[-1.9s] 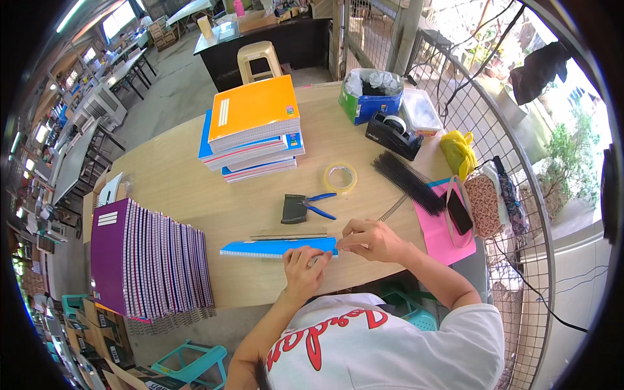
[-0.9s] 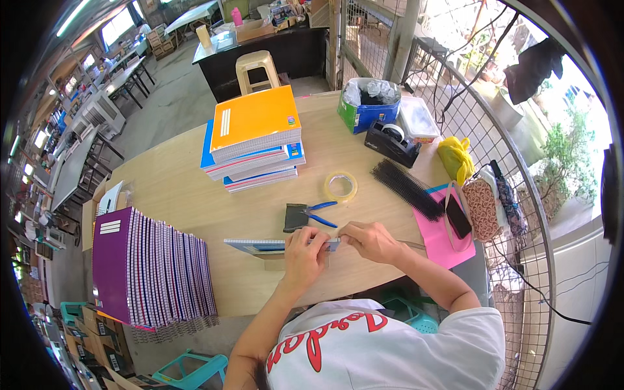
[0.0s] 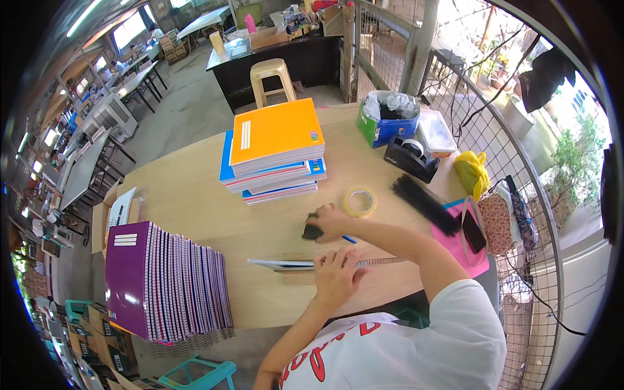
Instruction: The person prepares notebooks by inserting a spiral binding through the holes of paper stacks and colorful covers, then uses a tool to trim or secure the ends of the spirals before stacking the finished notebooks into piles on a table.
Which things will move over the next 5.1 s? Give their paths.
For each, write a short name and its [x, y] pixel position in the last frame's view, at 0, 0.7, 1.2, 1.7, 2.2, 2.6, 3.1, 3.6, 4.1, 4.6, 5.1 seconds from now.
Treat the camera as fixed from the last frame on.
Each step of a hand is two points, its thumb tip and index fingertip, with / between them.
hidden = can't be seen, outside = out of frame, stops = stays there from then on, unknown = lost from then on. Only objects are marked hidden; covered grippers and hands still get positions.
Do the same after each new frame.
blue notebook: [302, 264] [299, 263] [302, 261] [305, 262] [306, 262] [312, 262] [312, 261] [314, 262] [311, 261] [316, 260] [321, 259]
blue-handled pliers: [345, 236] [345, 236] [345, 236] [345, 236] [345, 236] [345, 236] [345, 236] [345, 236] [345, 236] [345, 236] [366, 217]
dark rubber pad: [313, 227] [362, 242] [351, 250] [338, 242] [318, 251] [314, 253] [305, 239] [289, 249] [284, 238] [294, 237] [297, 234]
black spiral coil: [378, 261] [384, 252] [384, 259] [376, 262] [361, 257] [366, 266] [339, 258] [346, 262] [327, 261] [325, 256] [331, 253]
left hand: [363, 265]/[359, 264] [347, 266]/[343, 260] [349, 264]/[333, 242] [323, 264]/[309, 257] [326, 264]/[303, 247] [303, 262]/[278, 255] [301, 263]/[273, 250] [298, 261]/[269, 245] [266, 256]/[258, 250] [271, 259]/[259, 249] [275, 256]/[268, 250]
right hand: [321, 241]/[313, 219] [371, 240]/[361, 242] [357, 255]/[346, 250] [344, 250]/[336, 242] [330, 254]/[319, 246] [323, 257]/[316, 247] [306, 254]/[305, 248] [293, 250]/[294, 243] [281, 246]/[284, 242] [296, 248]/[294, 237] [365, 222]/[371, 209]

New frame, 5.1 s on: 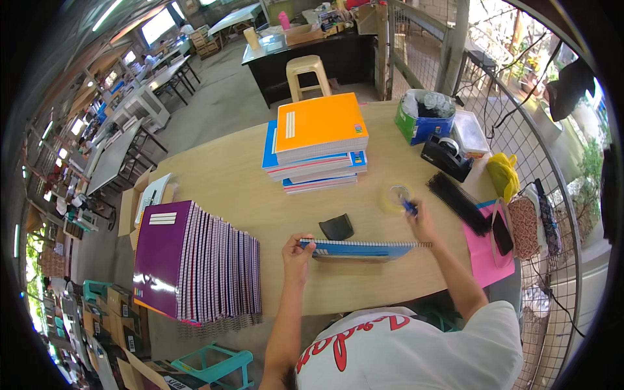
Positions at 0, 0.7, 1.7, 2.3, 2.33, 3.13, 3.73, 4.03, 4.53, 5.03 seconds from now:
blue notebook: [358, 250] [360, 250] [156, 206] [163, 257] [162, 259] [156, 256] stops
orange notebook: [320, 123] [320, 123] [320, 123] [320, 123] [320, 123] [320, 120] [315, 120] [317, 118] [313, 117] [312, 113]
blue-handled pliers: [408, 205] [293, 213] [447, 189] [416, 237] [413, 237] [422, 235] stops
black spiral coil: [367, 244] [367, 243] [204, 215] [185, 260] [184, 263] [178, 262] stops
left hand: [314, 244]/[307, 237] [316, 242]/[301, 225] [103, 216]/[103, 202] [131, 262]/[128, 251] [129, 265]/[126, 254] [336, 139]/[340, 135] [332, 139]/[335, 133] [337, 140]/[351, 133] [338, 135]/[332, 131] [335, 126]/[326, 129]
right hand: [401, 216]/[407, 203] [312, 231]/[304, 230] [448, 192]/[447, 182] [419, 244]/[421, 226] [418, 243]/[419, 224] [383, 247]/[377, 224] [376, 174]/[376, 160] [382, 149]/[385, 143] [394, 167]/[395, 160] [361, 85]/[362, 103]

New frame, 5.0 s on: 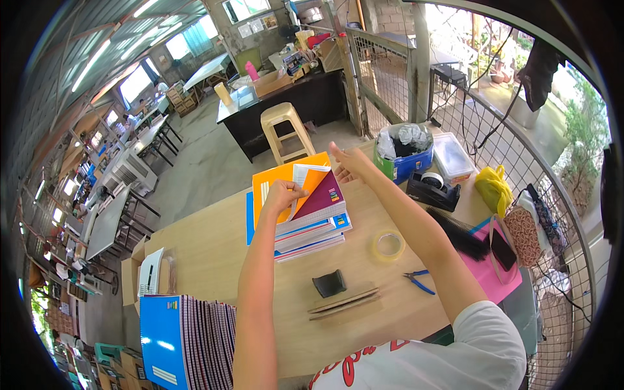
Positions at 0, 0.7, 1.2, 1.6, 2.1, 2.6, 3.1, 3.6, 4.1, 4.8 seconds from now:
orange notebook: [285, 183] [295, 233] [277, 303] [348, 293] [341, 325] [344, 327] [347, 330] stops
black spiral coil: hidden hidden hidden hidden hidden [446, 233] [432, 285] [442, 287] [439, 296] [422, 301]
left hand: [309, 195]/[301, 198] [259, 252]/[249, 242] [269, 318]/[256, 309] [316, 311]/[313, 299] [374, 320]/[373, 305] [393, 300]/[382, 295] [386, 315]/[389, 313] [388, 330]/[394, 327] [389, 316]/[391, 314] [390, 313]/[390, 310]
right hand: [328, 146]/[333, 162] [340, 218]/[330, 200] [309, 300]/[304, 285] [377, 294]/[372, 280] [378, 317]/[374, 305] [436, 236]/[438, 233] [423, 292]/[413, 287] [415, 318]/[407, 319] [407, 313]/[405, 306] [408, 309]/[407, 305]

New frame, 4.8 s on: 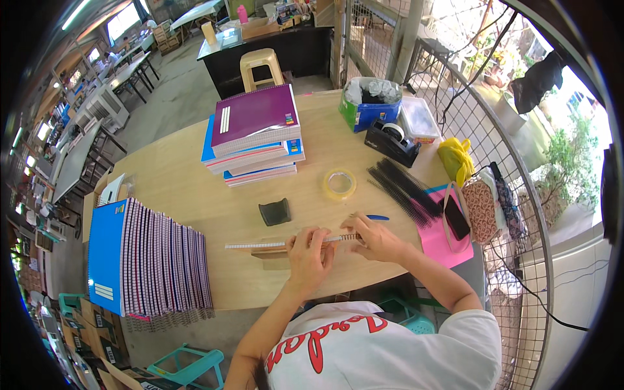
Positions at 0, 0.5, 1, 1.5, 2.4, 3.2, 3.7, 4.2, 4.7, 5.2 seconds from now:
orange notebook: [281, 246] [278, 247] [283, 252] [278, 249] [282, 248] [285, 251] [293, 251] stops
dark rubber pad: [275, 212] [275, 212] [270, 213] [345, 233] [332, 243] [311, 227] [288, 240] [285, 237] [282, 231] [285, 227]
black spiral coil: [366, 236] [375, 236] [359, 248] [367, 247] [367, 254] [345, 253] [338, 259] [327, 252] [329, 253] [324, 251]
left hand: [330, 242]/[330, 237] [329, 248]/[330, 243] [346, 254]/[342, 250] [325, 254]/[322, 250] [331, 252]/[313, 228] [297, 251]/[267, 235] [276, 248]/[250, 241] [275, 248]/[252, 241] [277, 249]/[253, 240] [272, 250]/[253, 241]
right hand: [350, 241]/[349, 237] [337, 241]/[339, 235] [268, 225]/[274, 200] [356, 245]/[353, 237] [348, 228]/[332, 232] [314, 232]/[304, 224] [306, 238]/[288, 237] [292, 238]/[278, 239] [292, 236]/[281, 234] [284, 241]/[279, 238]

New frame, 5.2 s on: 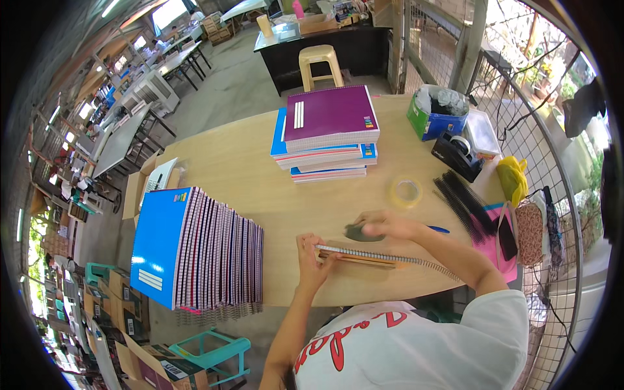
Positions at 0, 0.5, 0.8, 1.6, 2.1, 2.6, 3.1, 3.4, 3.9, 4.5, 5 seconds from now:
orange notebook: [361, 257] [362, 257] [362, 259] [364, 256] [365, 254] [368, 255] [350, 248] [213, 215] [159, 245] [159, 239] [159, 239]
blue-handled pliers: [436, 229] [436, 229] [432, 230] [425, 231] [328, 216] [314, 243] [356, 238] [309, 121] [172, 203] [320, 201] [421, 206]
dark rubber pad: [362, 232] [341, 241] [338, 234] stops
black spiral coil: [392, 258] [386, 261] [373, 263] [374, 252] [375, 251] [376, 243] [363, 231] [311, 187] [189, 249] [180, 246] [180, 246]
left hand: [340, 253]/[322, 242] [336, 251]/[319, 240] [316, 248]/[299, 234] [321, 247]/[313, 238] [320, 243]/[310, 228] [322, 241]/[305, 224] [315, 241]/[288, 231] [182, 255]/[171, 235] [132, 248]/[129, 239] [271, 211]/[262, 193] [294, 131]/[285, 133]
right hand: [359, 246]/[350, 241] [342, 242]/[339, 239] [336, 246]/[336, 238] [424, 236]/[434, 221] [334, 232]/[326, 222] [332, 242]/[334, 233] [358, 245]/[349, 226] [285, 140]/[281, 78] [187, 211]/[192, 177] [316, 215]/[319, 190] [404, 217]/[410, 198]

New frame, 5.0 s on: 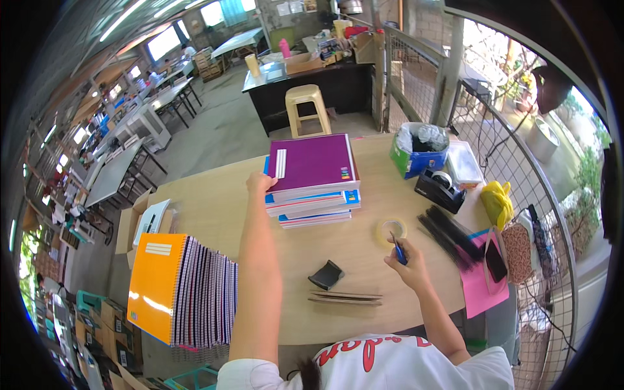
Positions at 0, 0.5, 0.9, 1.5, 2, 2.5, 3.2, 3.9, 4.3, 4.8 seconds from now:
purple notebook: [311, 162] [324, 198] [280, 276] [301, 281] [344, 288] [340, 297] stops
blue-handled pliers: [399, 251] [403, 209] [335, 294] [358, 300] [396, 294] [420, 291] [420, 291] hidden hidden hidden
black spiral coil: hidden hidden hidden hidden hidden hidden [433, 272] [437, 282] [436, 286] [418, 292]
left hand: [277, 180]/[269, 181] [268, 229]/[261, 218] [261, 287]/[255, 277] [280, 291]/[277, 287] [314, 308]/[294, 295] [385, 292]/[388, 277] [386, 295]/[388, 290] [379, 311]/[391, 306] [387, 300]/[391, 296] [386, 297]/[388, 292]
right hand: [385, 259]/[391, 241] [374, 210]/[387, 189] [319, 288]/[332, 281] [345, 293]/[357, 285] [376, 298]/[385, 284] [410, 265]/[418, 253] [415, 281]/[407, 280] [409, 302]/[403, 300] [409, 297]/[406, 291] [404, 297]/[401, 288]

